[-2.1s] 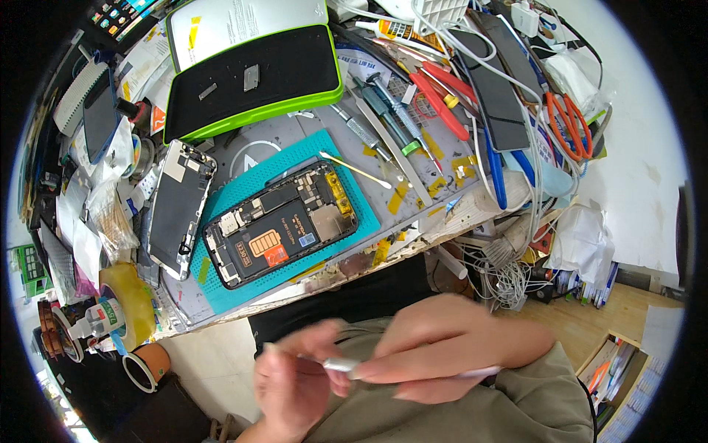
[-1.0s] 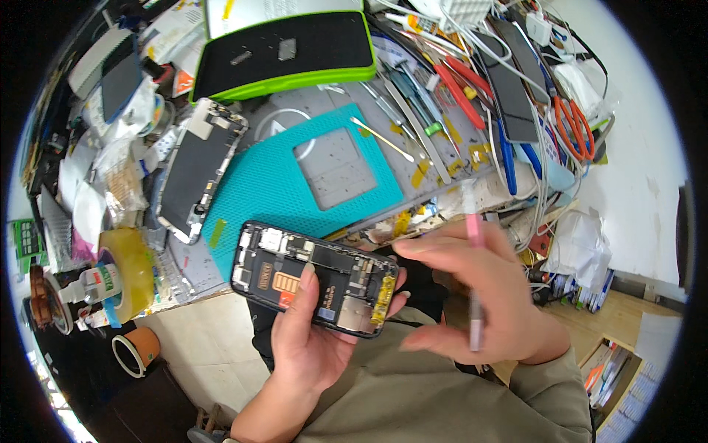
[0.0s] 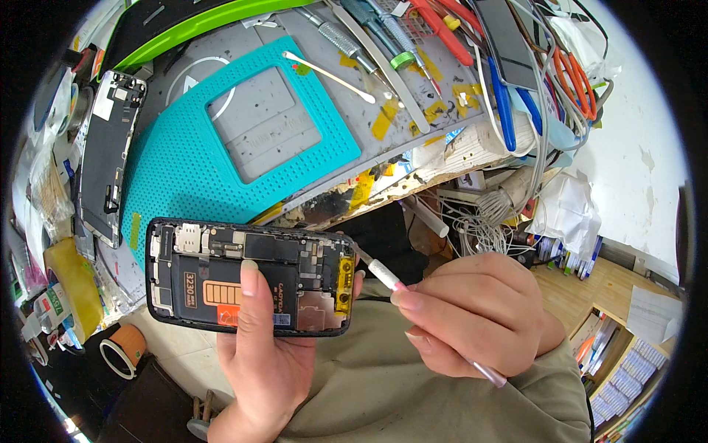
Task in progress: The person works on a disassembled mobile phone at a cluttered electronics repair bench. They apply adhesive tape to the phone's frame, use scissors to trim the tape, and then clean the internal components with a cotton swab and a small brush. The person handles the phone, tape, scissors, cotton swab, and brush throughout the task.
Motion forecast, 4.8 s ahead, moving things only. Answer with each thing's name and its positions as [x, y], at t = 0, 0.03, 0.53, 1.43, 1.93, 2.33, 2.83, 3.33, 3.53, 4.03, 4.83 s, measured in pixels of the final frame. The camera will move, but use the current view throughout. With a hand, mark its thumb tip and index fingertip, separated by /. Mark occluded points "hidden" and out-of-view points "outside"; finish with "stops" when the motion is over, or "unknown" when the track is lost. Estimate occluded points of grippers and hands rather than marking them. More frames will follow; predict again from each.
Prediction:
pink-handled craft knife: [429, 313] [429, 314] [416, 317] [414, 304] [415, 293] [409, 292] [401, 288] [393, 286] [394, 285] [387, 282] [384, 279]
left hand: [230, 269]/[280, 233] [232, 269]/[282, 234] [235, 272]/[276, 235] [237, 270]/[275, 233] [226, 275]/[267, 232] [235, 272]/[270, 234] [227, 276]/[275, 235] [228, 280]/[266, 234] stops
right hand: [404, 320]/[405, 298] [403, 319]/[404, 297] [391, 318]/[398, 294] [386, 313]/[390, 287] [389, 314]/[394, 288] [387, 315]/[386, 286] [382, 314]/[374, 283] [375, 315]/[364, 283] [376, 314]/[365, 282] [372, 314]/[357, 282] [370, 316]/[358, 281]

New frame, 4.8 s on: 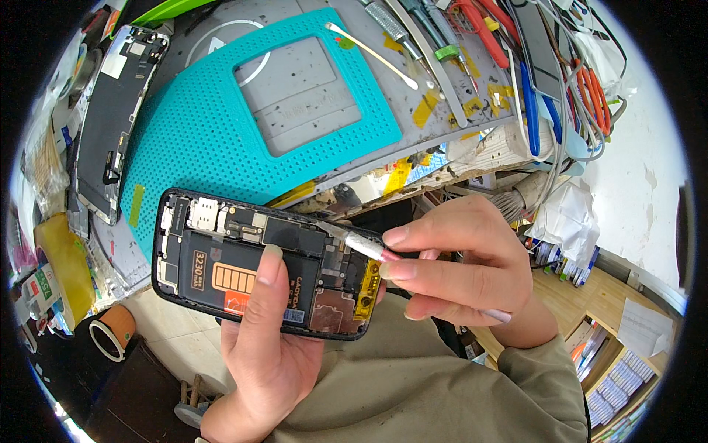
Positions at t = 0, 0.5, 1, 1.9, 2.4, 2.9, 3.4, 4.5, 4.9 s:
opened phone body with exposed battery: [267, 264] [265, 263] [264, 262] [260, 259] [260, 259] [261, 258] [260, 257] [268, 266] [248, 284]
pink-handled craft knife: [414, 270] [402, 269] [393, 264] [363, 257] [353, 253] [344, 250] [322, 235] [446, 228] [488, 215]
left hand: [248, 263]/[288, 217] [249, 264]/[284, 220] [249, 269]/[290, 223] [261, 266]/[288, 221] [267, 269]/[294, 218] [272, 271]/[296, 217] [274, 272]/[302, 220] [255, 262]/[308, 222] [212, 287]/[290, 230]
right hand: [393, 309]/[390, 272] [382, 306]/[375, 266] [376, 306]/[364, 261] [348, 302]/[330, 248] [338, 304]/[323, 243] [328, 300]/[311, 236] [313, 295]/[293, 224] [442, 235]/[421, 216] [478, 257]/[484, 215]

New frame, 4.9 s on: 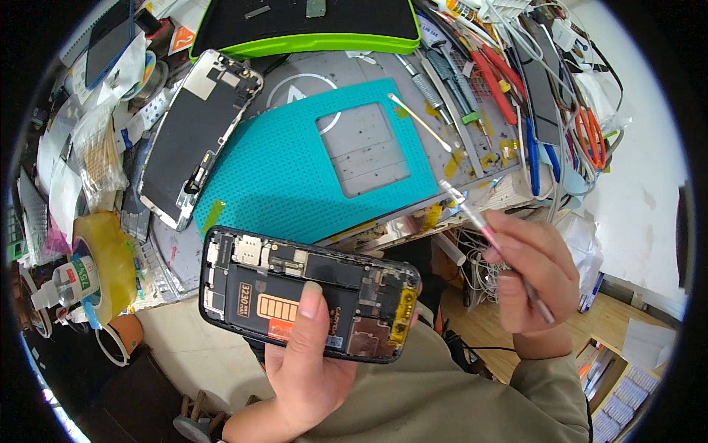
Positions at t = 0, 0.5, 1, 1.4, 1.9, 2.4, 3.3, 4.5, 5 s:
opened phone body with exposed battery: [309, 295] [325, 341] [325, 345] [277, 338] [293, 395] [292, 324] [295, 303] stops
pink-handled craft knife: [494, 244] [508, 292] [381, 282] [458, 239] [424, 313] [463, 259] [412, 366] [435, 363] [426, 358]
left hand: [283, 294]/[342, 254] [331, 347]/[362, 306] [356, 363]/[350, 296] [246, 340]/[299, 274] [231, 356]/[276, 259] [252, 311]/[338, 260] [245, 285]/[323, 244] [250, 292]/[316, 243] [252, 301]/[311, 242]
right hand: [488, 275]/[492, 244] [503, 348]/[501, 287] [361, 315]/[359, 292] [433, 274]/[401, 240] [383, 369]/[372, 274] [432, 297]/[400, 208] [406, 381]/[393, 370] [428, 365]/[421, 357] [424, 359]/[413, 342]

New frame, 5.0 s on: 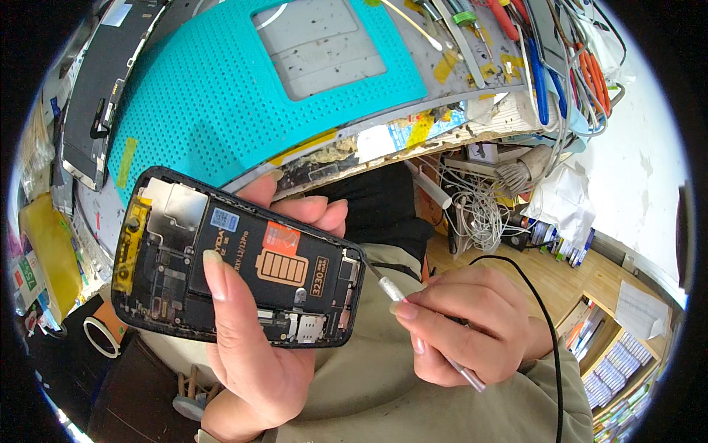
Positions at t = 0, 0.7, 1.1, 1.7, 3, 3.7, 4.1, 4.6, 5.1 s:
opened phone body with exposed battery: [238, 259] [240, 265] [244, 268] hidden [239, 265] [256, 280] [255, 273] [254, 275] [249, 281]
pink-handled craft knife: [424, 324] [418, 319] [419, 315] [416, 310] [472, 235] [376, 272] [323, 270] [312, 264] [308, 250]
right hand: [420, 324]/[405, 306] [411, 313]/[398, 293] [413, 318]/[400, 307] [411, 320]/[402, 310] [458, 244]/[456, 209] [364, 277]/[333, 276] [321, 272]/[282, 251] [307, 262]/[272, 246] [310, 253]/[263, 239]

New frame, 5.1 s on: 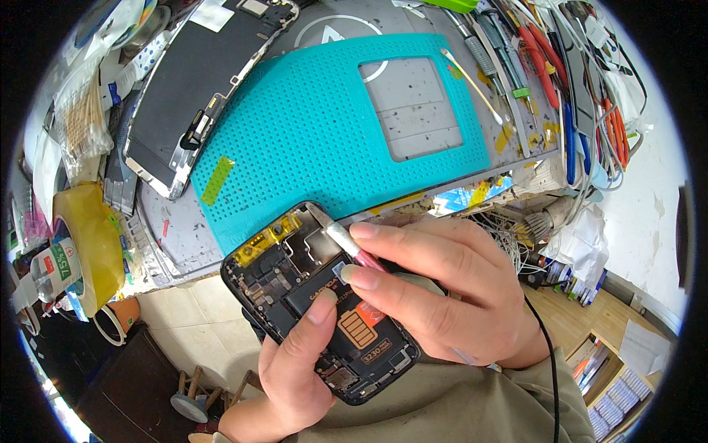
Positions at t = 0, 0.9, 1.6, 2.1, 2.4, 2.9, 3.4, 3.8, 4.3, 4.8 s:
opened phone body with exposed battery: [320, 302] [295, 305] [296, 306] [291, 303] [290, 304] [287, 305] stops
pink-handled craft knife: [387, 282] [398, 256] [385, 263] [385, 253] [384, 250] [386, 245] [383, 241] [387, 239] [378, 240] [360, 245]
left hand: [318, 310]/[358, 255] [268, 277]/[351, 298] [273, 286]/[352, 293] [274, 298]/[342, 285] [268, 284]/[346, 308] [275, 284]/[350, 294] [271, 293]/[352, 289] [268, 295]/[349, 287] [272, 309]/[343, 279] [277, 306]/[348, 283]
right hand: [381, 284]/[359, 272] [378, 279]/[361, 261] [377, 283]/[352, 271] [378, 274]/[353, 259] [378, 277]/[352, 260] [386, 276]/[361, 260] [382, 277]/[363, 259] [388, 269]/[367, 258] [377, 273]/[360, 258] [349, 275]/[335, 258]

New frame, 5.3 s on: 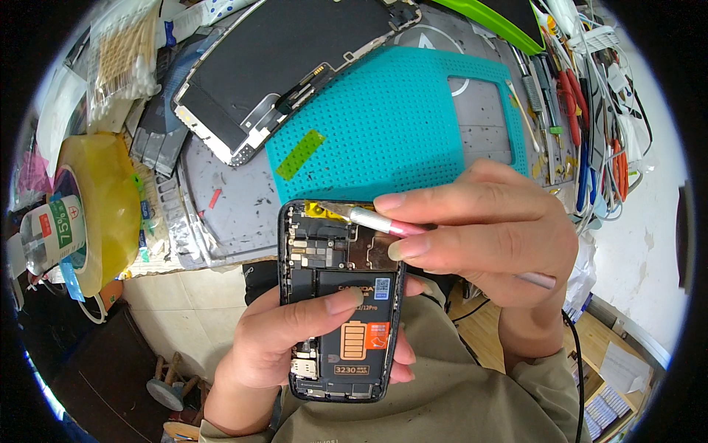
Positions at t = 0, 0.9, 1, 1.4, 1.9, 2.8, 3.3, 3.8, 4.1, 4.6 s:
opened phone body with exposed battery: [341, 301] [346, 301] [346, 301] [345, 300] [336, 328] [351, 428] [366, 419] [366, 416] [357, 416] [352, 415]
pink-handled craft knife: [434, 238] [417, 237] [416, 237] [411, 238] [408, 250] outside [411, 425] [412, 413] [394, 412] [383, 418]
left hand: [343, 294]/[401, 283] [347, 294]/[407, 284] [347, 295]/[408, 284] [344, 293]/[408, 283] [321, 316]/[413, 298] [340, 435]/[409, 418] [360, 419]/[414, 422] [360, 420]/[416, 417] [351, 419]/[407, 423] [348, 420]/[404, 422]
right hand: [428, 263]/[405, 249] [415, 263]/[391, 246] [414, 262]/[390, 245] [407, 266]/[382, 246] [392, 302]/[375, 269] outside [418, 433]/[399, 439] [405, 414]/[395, 424] [394, 425]/[388, 428] [380, 421]/[369, 425]

